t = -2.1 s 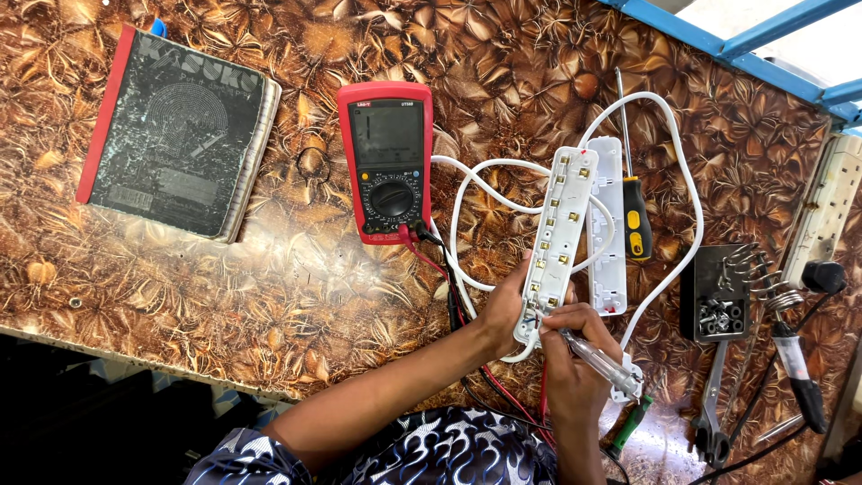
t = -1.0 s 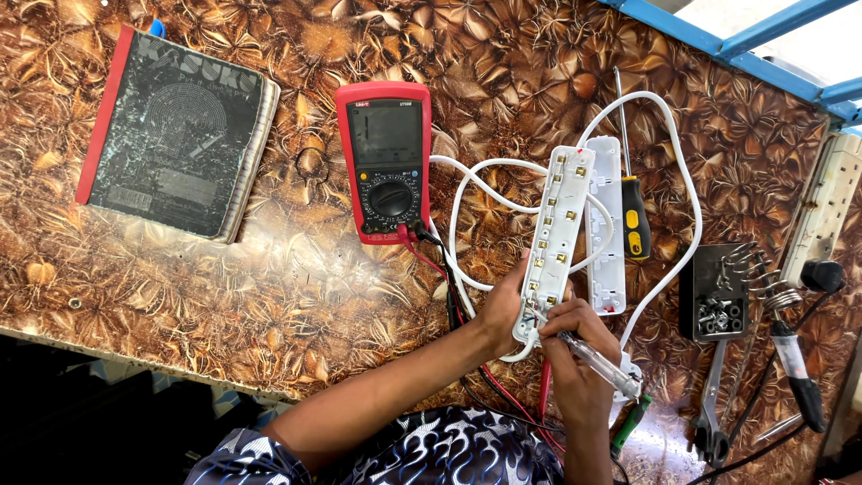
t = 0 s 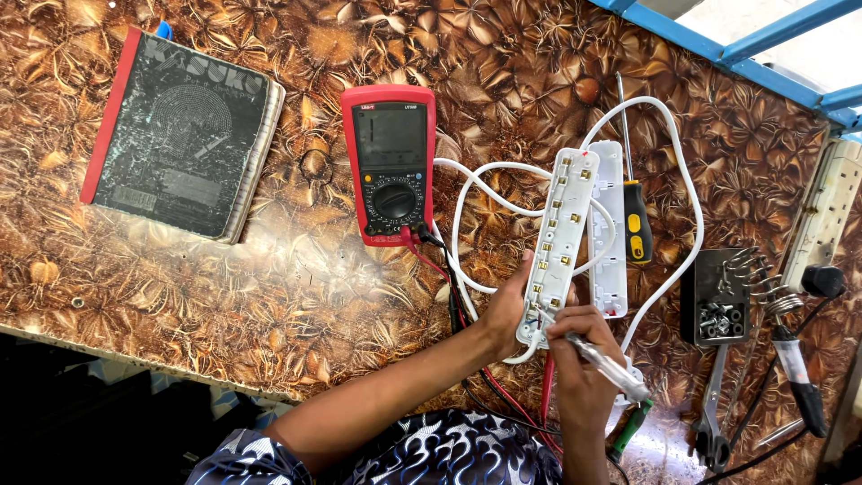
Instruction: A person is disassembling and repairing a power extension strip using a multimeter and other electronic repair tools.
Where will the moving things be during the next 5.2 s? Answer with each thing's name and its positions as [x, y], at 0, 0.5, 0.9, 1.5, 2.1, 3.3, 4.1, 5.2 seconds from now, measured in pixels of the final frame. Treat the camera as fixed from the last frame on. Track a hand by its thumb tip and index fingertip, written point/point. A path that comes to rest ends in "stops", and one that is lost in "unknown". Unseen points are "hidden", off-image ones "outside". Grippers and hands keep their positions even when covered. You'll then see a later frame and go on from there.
clear-handled tester screwdriver: [599, 361] [597, 370] [568, 382] [565, 379] [591, 376] [609, 357] [610, 355] [597, 376]
left hand: [523, 252]/[573, 284] [521, 251]/[569, 287] [525, 251]/[570, 287] [524, 251]/[567, 283] [528, 255]/[571, 288] [533, 253]/[571, 295] [531, 254]/[574, 290] [540, 256]/[572, 295]
right hand: [552, 334]/[551, 330] [561, 337]/[569, 327] [547, 337]/[557, 338] [545, 334]/[552, 336] [556, 333]/[563, 334] [566, 325]/[571, 324] [568, 324]/[572, 324] [560, 332]/[566, 323]

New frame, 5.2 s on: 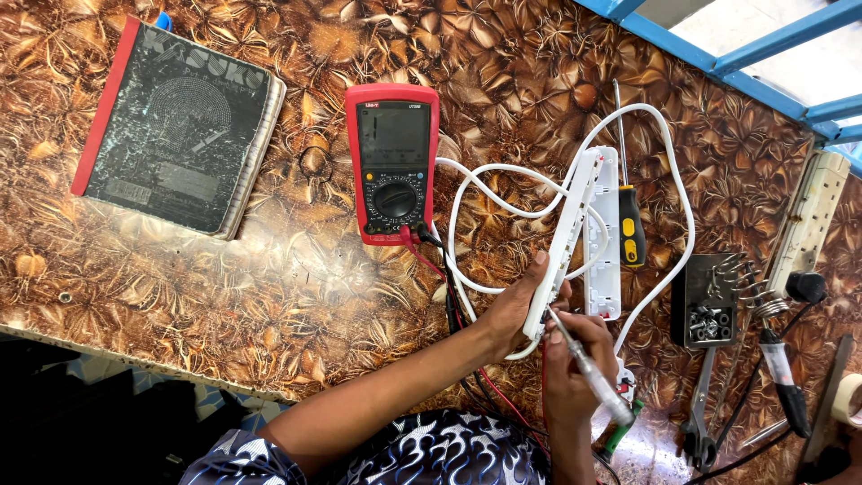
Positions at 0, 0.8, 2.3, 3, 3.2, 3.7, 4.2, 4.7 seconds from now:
clear-handled tester screwdriver: [593, 375] [616, 316] [603, 363] [578, 380] [574, 379] [575, 377] [579, 376] [571, 372]
right hand: [556, 331]/[563, 322] [575, 307]/[563, 305] [564, 328]/[567, 319] [551, 330]/[555, 326] stops

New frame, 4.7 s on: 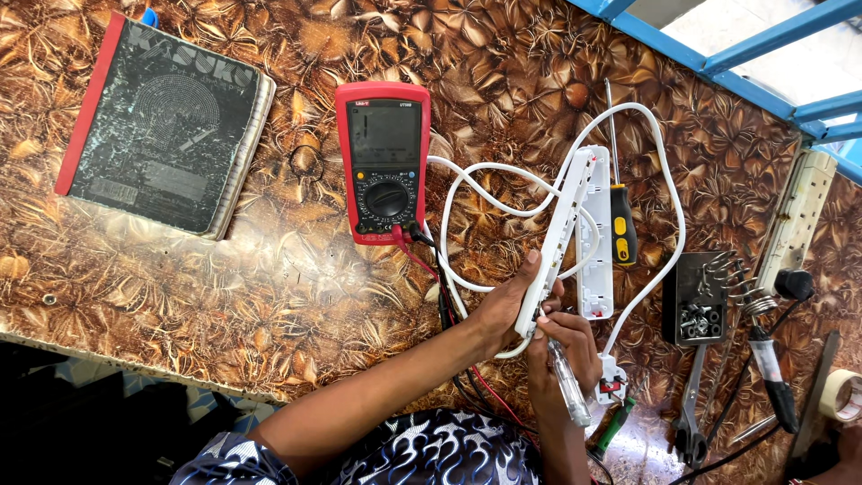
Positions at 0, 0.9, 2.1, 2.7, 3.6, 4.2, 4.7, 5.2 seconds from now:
white power strip body with brass contacts: [555, 244] [528, 232] [488, 272] [485, 271] [495, 266] stops
clear-handled tester screwdriver: [564, 372] [550, 355] [555, 410] [536, 412] [516, 413] [519, 404] [517, 404] [524, 401]
left hand: [532, 254]/[559, 293] [517, 260]/[557, 257] [495, 224]/[487, 265] [494, 225]/[485, 266] [505, 223]/[498, 267] [484, 211]/[503, 255] [494, 219]/[503, 255] [499, 221]/[502, 254]
right hand: [541, 328]/[544, 326] [523, 330]/[553, 308] [524, 367]/[533, 366] [512, 368]/[521, 366] [500, 374]/[509, 378] [503, 364]/[515, 367] [503, 363]/[515, 371] [506, 359]/[518, 362]

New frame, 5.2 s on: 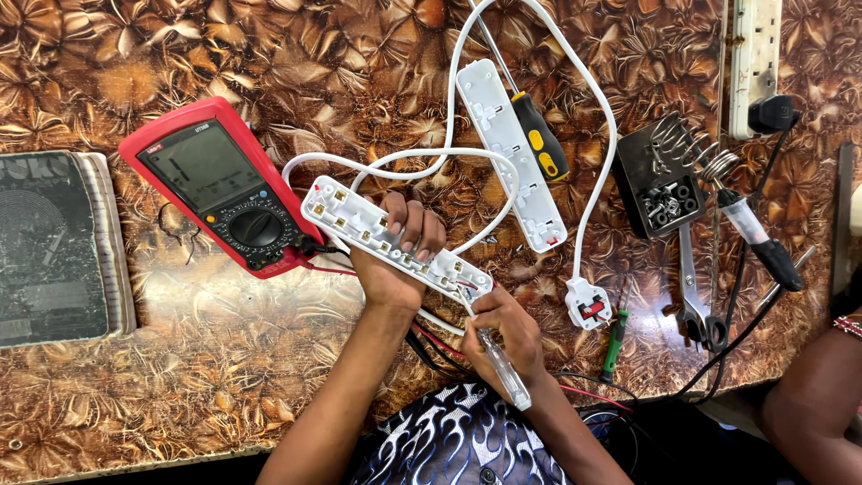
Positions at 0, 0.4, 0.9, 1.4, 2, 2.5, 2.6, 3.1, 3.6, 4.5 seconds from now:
clear-handled tester screwdriver: [497, 358] [551, 339] [527, 301] [520, 300] [523, 299] [523, 300] [521, 301] [524, 307] [521, 323] [506, 366]
right hand: [468, 323]/[477, 323] [504, 312]/[505, 300] [482, 305]/[476, 301] [478, 300]/[474, 295] [479, 300]/[473, 296] [479, 300]/[474, 297] [478, 300]/[473, 297] [480, 304]/[477, 298] [473, 310]/[475, 305] [467, 317]/[471, 323]

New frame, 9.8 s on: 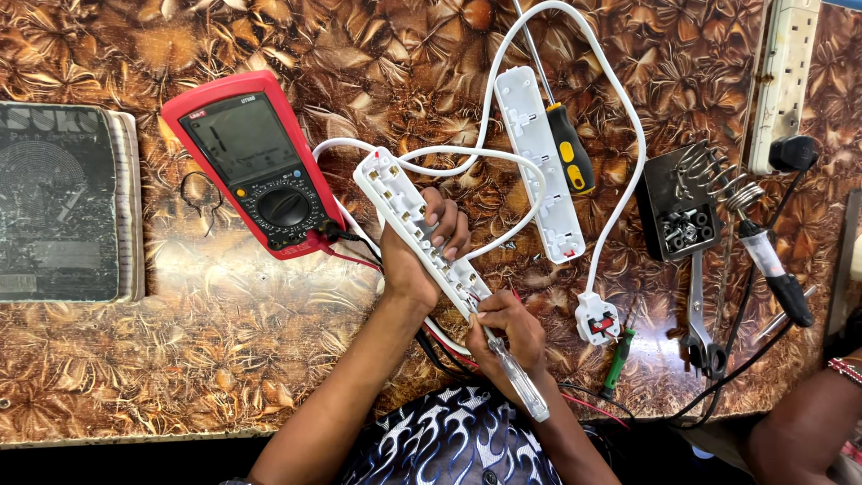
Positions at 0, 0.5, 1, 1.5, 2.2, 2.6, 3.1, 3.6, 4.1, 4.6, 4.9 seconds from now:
left hand: [400, 190]/[429, 222] [397, 190]/[428, 223] [418, 202]/[429, 227] stops

